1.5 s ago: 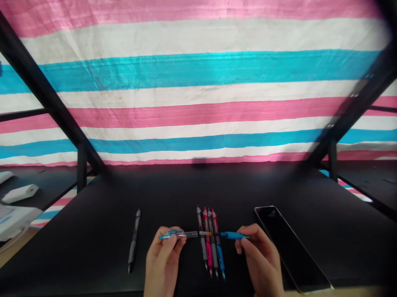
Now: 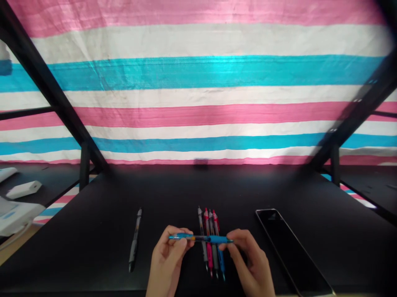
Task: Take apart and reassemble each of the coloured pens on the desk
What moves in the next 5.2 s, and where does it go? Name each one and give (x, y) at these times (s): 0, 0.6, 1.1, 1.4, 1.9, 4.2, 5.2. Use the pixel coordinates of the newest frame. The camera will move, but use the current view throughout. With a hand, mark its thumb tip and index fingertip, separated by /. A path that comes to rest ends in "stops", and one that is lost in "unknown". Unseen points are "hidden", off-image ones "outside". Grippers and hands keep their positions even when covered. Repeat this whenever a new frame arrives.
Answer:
blue pen: (201, 238) (199, 237) (197, 238) (197, 239) (189, 236) hidden (144, 233)
left hand: (186, 236)/(184, 238) (184, 235)/(183, 237) (183, 234)/(182, 237) (183, 231)/(183, 235) (176, 225)/(175, 218) (163, 221)/(171, 211) (202, 241)/(208, 241)
right hand: (229, 242)/(226, 237) (225, 242)/(223, 233) (224, 243)/(221, 250) (225, 241)/(221, 250) (224, 248)/(220, 242) (226, 245)/(223, 245) (223, 242)/(218, 257)

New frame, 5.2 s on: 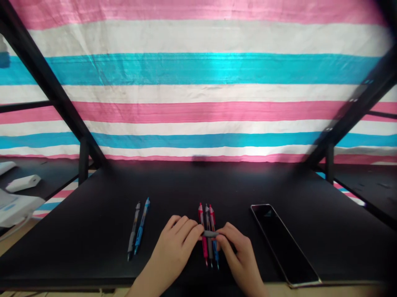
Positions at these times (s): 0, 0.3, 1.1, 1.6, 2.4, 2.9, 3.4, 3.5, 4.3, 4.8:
grey pen: (202, 233) (202, 234) (195, 230) (194, 230) (197, 228) (199, 229) (199, 229) (199, 229) (195, 231) (192, 232)
left hand: (198, 232)/(204, 232) (195, 228)/(201, 228) (182, 225)/(180, 225) (182, 226)/(179, 226) (173, 224)/(172, 225) (169, 225)/(168, 226) (171, 226)/(170, 227) (173, 226)/(172, 227) (181, 227)/(176, 232) (179, 225)/(177, 229)
right hand: (217, 234)/(213, 247) (217, 236)/(209, 236) (220, 231)/(219, 244) (223, 230)/(220, 243) (229, 232)/(229, 232) (238, 232)/(239, 231) (237, 233)/(238, 232) (233, 234)/(234, 234) (220, 233)/(218, 236) (222, 235)/(216, 247)

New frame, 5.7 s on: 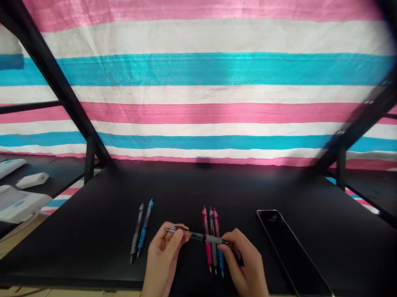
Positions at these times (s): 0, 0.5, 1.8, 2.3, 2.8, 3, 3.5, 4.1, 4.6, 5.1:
grey pen: (197, 236) (198, 235) (166, 233) (151, 223) (153, 227) stops
pink pen: (208, 240) (208, 240) (208, 240) (208, 240) (208, 240) (208, 240) (204, 242) (204, 237) (202, 227) (198, 233)
left hand: (182, 227)/(181, 231) (184, 226)/(186, 225) (163, 207)/(157, 197) (153, 198)/(150, 192) (158, 207)/(160, 198) (162, 209)/(164, 200) (197, 241)/(209, 239) (196, 236)/(209, 234) (188, 232)/(178, 207) (185, 229)/(182, 226)
right hand: (223, 243)/(220, 246) (226, 240)/(233, 267) (224, 241)/(221, 249) unknown

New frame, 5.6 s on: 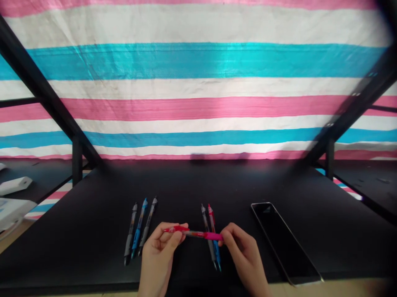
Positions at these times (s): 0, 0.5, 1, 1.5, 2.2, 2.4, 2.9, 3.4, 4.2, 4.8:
pink pen: (195, 233) (195, 231) (195, 231) (194, 232) (202, 230) (202, 230) (199, 233) (194, 235) (193, 233) (195, 232)
left hand: (181, 230)/(177, 228) (181, 228)/(177, 229) (181, 230)/(176, 233) (180, 230)/(173, 236) (174, 228)/(169, 236) (174, 229)/(170, 236) (178, 230)/(172, 237) (180, 231)/(175, 236) (176, 229)/(171, 234) (179, 228)/(176, 224)
right hand: (223, 229)/(221, 245) (223, 229)/(220, 237) (222, 229)/(219, 238) (223, 230)/(221, 239) (241, 230)/(240, 227) (242, 230)/(240, 228) (228, 236)/(227, 236) (224, 235)/(219, 245) (218, 237)/(216, 233) (219, 233)/(221, 257)

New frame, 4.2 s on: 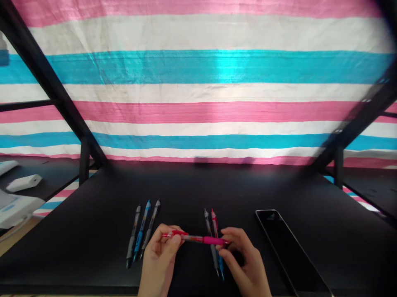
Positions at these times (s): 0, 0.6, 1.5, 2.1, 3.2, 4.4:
pink pen: (196, 238) (198, 237) (176, 228) (172, 232) (166, 212) (157, 219)
black smartphone: (291, 252) (291, 252) (291, 252) (291, 252) (291, 252) (283, 246)
left hand: (180, 233)/(174, 238) (183, 232)/(179, 228) (165, 208)/(161, 196) (167, 204)/(162, 195) (168, 193)/(165, 186) (154, 230)/(156, 212)
right hand: (222, 244)/(220, 240) (223, 240)/(225, 265) (230, 242)/(218, 251) (226, 241)/(218, 252) (240, 251)/(233, 256) (269, 238)/(293, 238)

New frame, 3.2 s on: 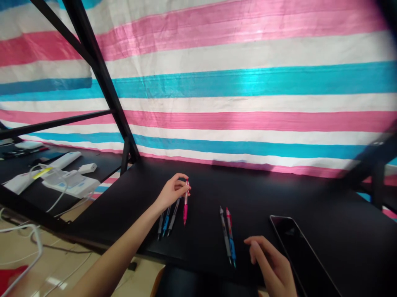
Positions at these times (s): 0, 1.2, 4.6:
pink pen: (186, 204) (179, 210) (179, 210)
grey pen: (226, 235) (226, 235) (221, 221)
left hand: (191, 187)/(188, 181) (178, 215)/(180, 201) unknown
right hand: (251, 243)/(244, 247) (282, 242)/(309, 247) (230, 225)/(225, 227)

